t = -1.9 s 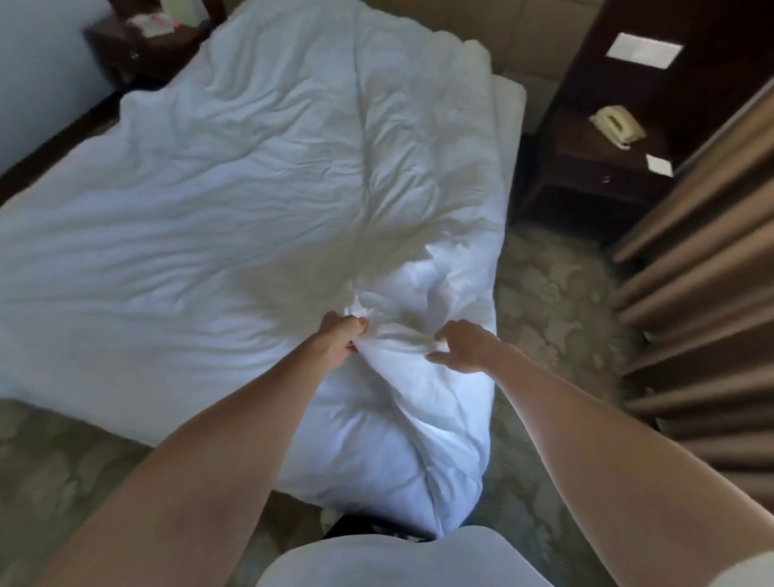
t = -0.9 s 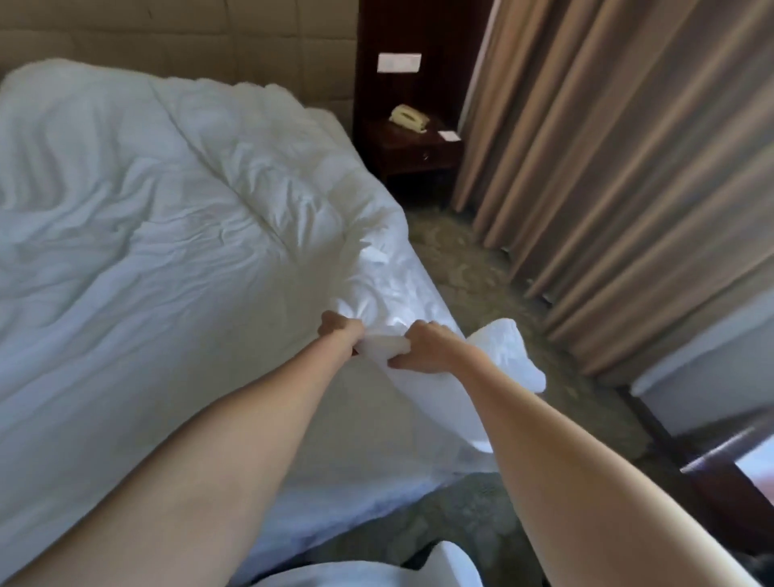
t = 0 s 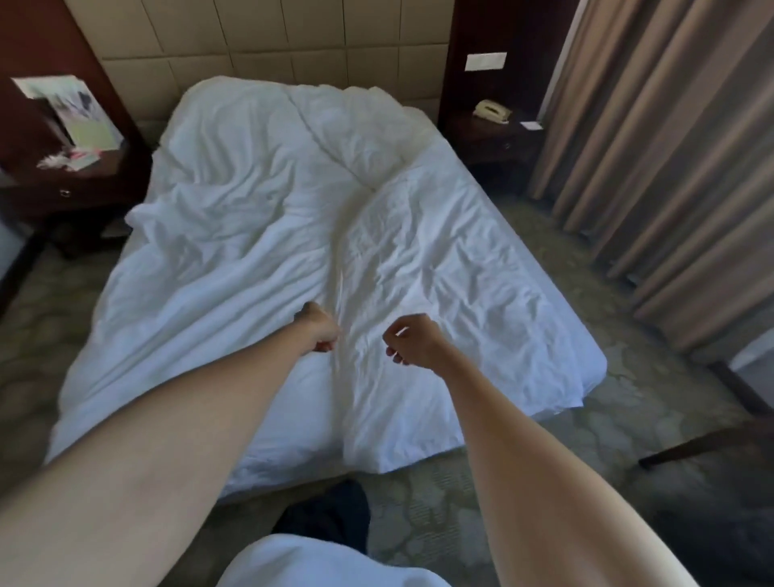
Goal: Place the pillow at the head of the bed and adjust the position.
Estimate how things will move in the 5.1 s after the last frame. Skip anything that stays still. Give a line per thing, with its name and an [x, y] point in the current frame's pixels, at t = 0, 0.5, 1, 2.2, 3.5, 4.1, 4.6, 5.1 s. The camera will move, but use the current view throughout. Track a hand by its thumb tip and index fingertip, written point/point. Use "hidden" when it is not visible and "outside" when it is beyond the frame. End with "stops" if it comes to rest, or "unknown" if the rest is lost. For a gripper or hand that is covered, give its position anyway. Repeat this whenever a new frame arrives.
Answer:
white duvet: [321, 242] [321, 242] [321, 242] [321, 242] [321, 242] [321, 242] [321, 242] [307, 106]
left hand: [330, 333]/[330, 331] [108, 349]/[117, 355] outside outside [187, 79]/[193, 82] [245, 73]/[249, 76] [283, 99]/[295, 98] [295, 100]/[301, 104]
right hand: [391, 336]/[387, 344] [169, 351]/[164, 360] [9, 317]/[21, 320] outside [189, 92]/[189, 98] [243, 82]/[250, 86] [284, 106]/[299, 99] [308, 117]/[313, 121]

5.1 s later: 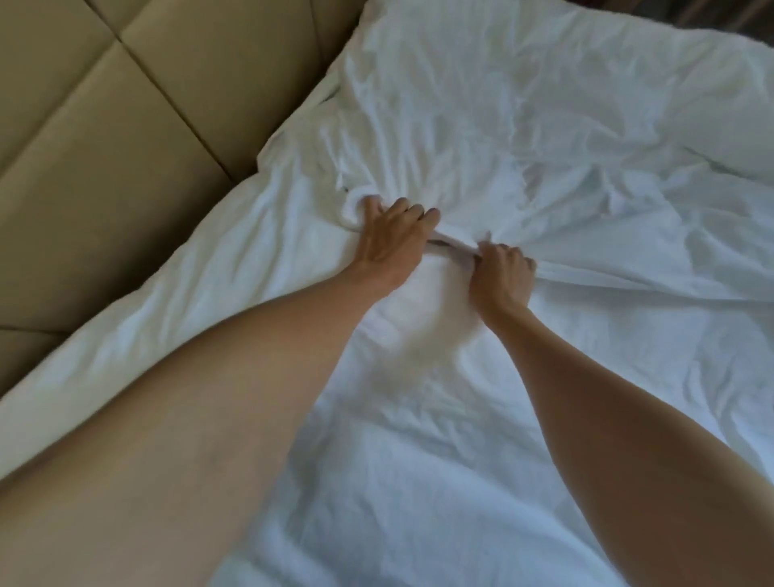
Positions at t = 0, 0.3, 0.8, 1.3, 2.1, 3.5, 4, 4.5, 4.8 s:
white duvet: [556, 260] [553, 277] [465, 350] [349, 550] outside hidden outside outside [694, 434]
left hand: [400, 239]/[420, 232] [320, 179]/[327, 148] [192, 306]/[222, 279] [40, 566]/[30, 487] outside unknown
right hand: [488, 257]/[483, 248] [386, 199]/[388, 195] [257, 325]/[253, 340] [19, 551]/[26, 508] outside outside unknown

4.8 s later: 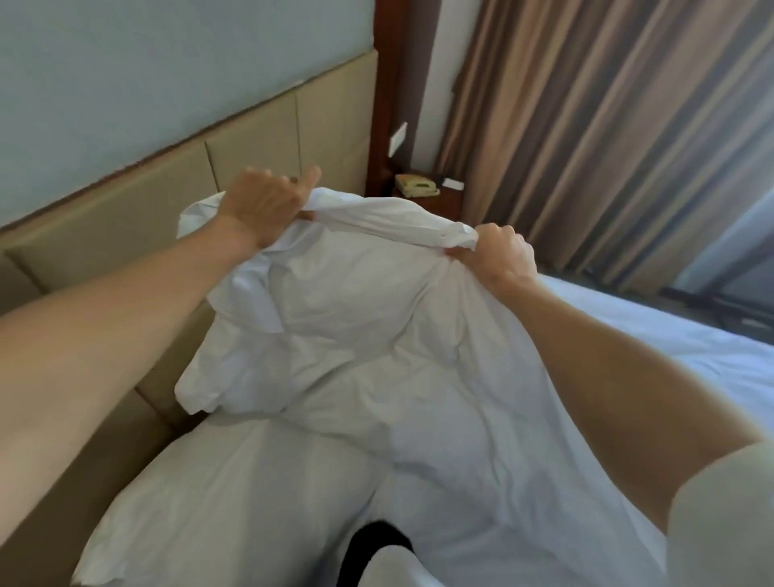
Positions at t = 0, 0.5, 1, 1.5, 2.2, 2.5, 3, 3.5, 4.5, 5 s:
white duvet: [472, 375] [436, 281] [433, 288] [463, 292] [610, 408] stops
left hand: [298, 214]/[294, 177] [335, 131]/[346, 121] [361, 143]/[364, 137] [375, 206]/[372, 196] [343, 357]/[345, 368] [468, 523]/[466, 531] outside outside outside outside
right hand: [449, 245]/[474, 246] [447, 161]/[454, 163] [461, 177]/[458, 175] [453, 188]/[458, 181] [446, 330]/[453, 339] [545, 508]/[540, 517] outside outside outside outside

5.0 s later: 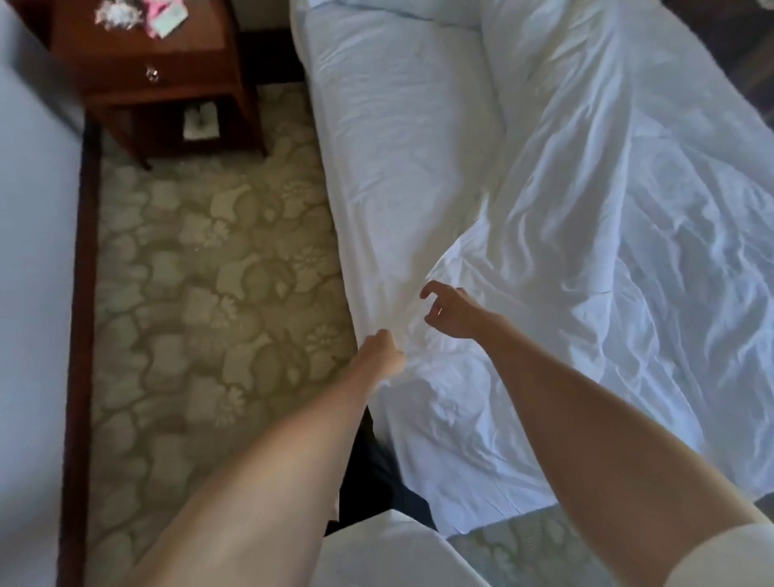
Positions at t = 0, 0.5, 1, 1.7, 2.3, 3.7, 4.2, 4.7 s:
white duvet: [593, 224] [593, 224] [576, 256] outside outside outside outside outside
left hand: [392, 356]/[380, 352] [438, 375]/[403, 332] [453, 392]/[434, 378] [690, 428]/[661, 425] outside outside outside outside
right hand: [429, 316]/[420, 301] [445, 332]/[418, 307] [456, 370]/[449, 347] [649, 368]/[701, 394] outside outside outside outside

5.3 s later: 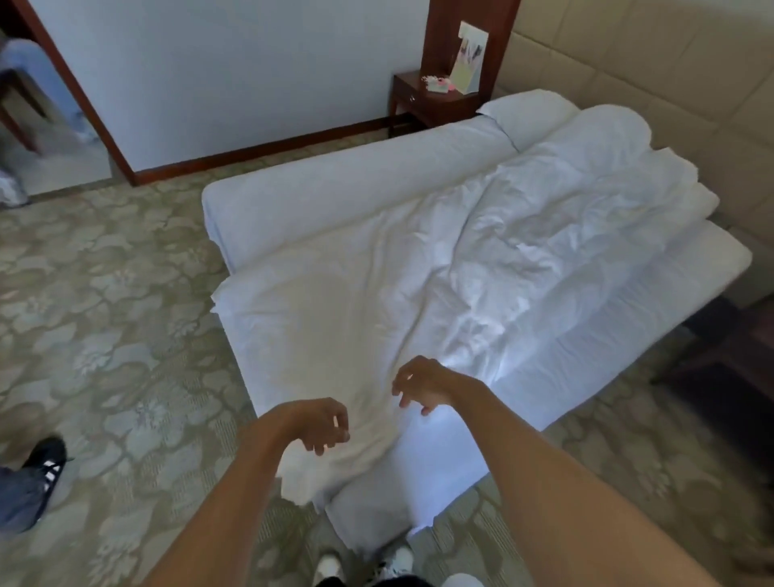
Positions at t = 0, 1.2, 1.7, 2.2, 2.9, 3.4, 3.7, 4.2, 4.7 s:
white duvet: [466, 260] [466, 260] [466, 260] [466, 260] [466, 260] [466, 260] [466, 260] [599, 199] [640, 183]
left hand: [347, 435]/[342, 434] [672, 303]/[670, 309] [740, 251]/[736, 257] outside/[773, 228] [721, 172]/[722, 175] [694, 193]/[679, 181] [662, 212]/[645, 195] [628, 215]/[622, 213] [691, 220]/[688, 217]
right hand: [403, 395]/[398, 390] [717, 309]/[709, 318] outside/[769, 271] outside [749, 174]/[748, 180] [707, 186]/[694, 180] [678, 204]/[661, 192] [662, 204]/[650, 206] [727, 194]/[723, 197]

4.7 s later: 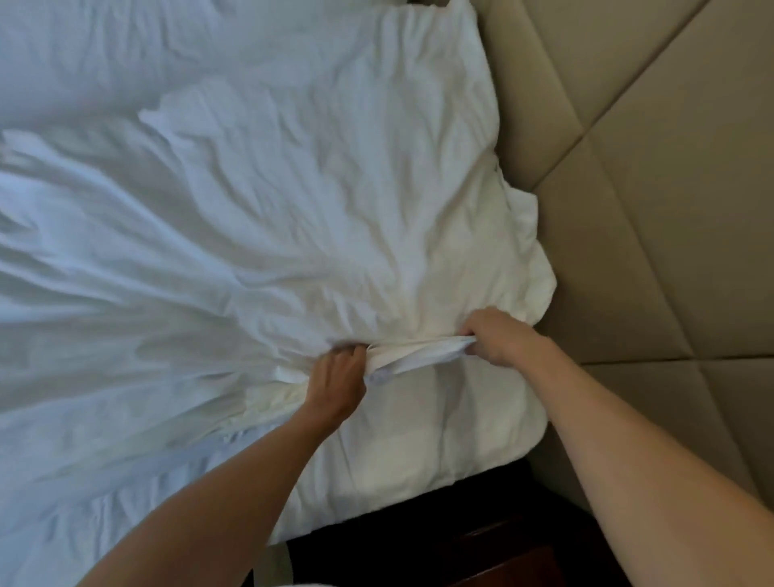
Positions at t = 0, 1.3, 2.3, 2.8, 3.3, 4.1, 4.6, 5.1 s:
white duvet: [193, 278] [88, 283] outside outside outside outside [32, 277] outside
left hand: [346, 384]/[357, 369] [291, 218]/[232, 170] outside outside outside outside [60, 247]/[15, 207] [28, 350]/[14, 318]
right hand: [468, 346]/[467, 345] [318, 217]/[331, 202] outside outside outside outside/[14, 171] [73, 249]/[95, 182] [47, 335]/[99, 283]

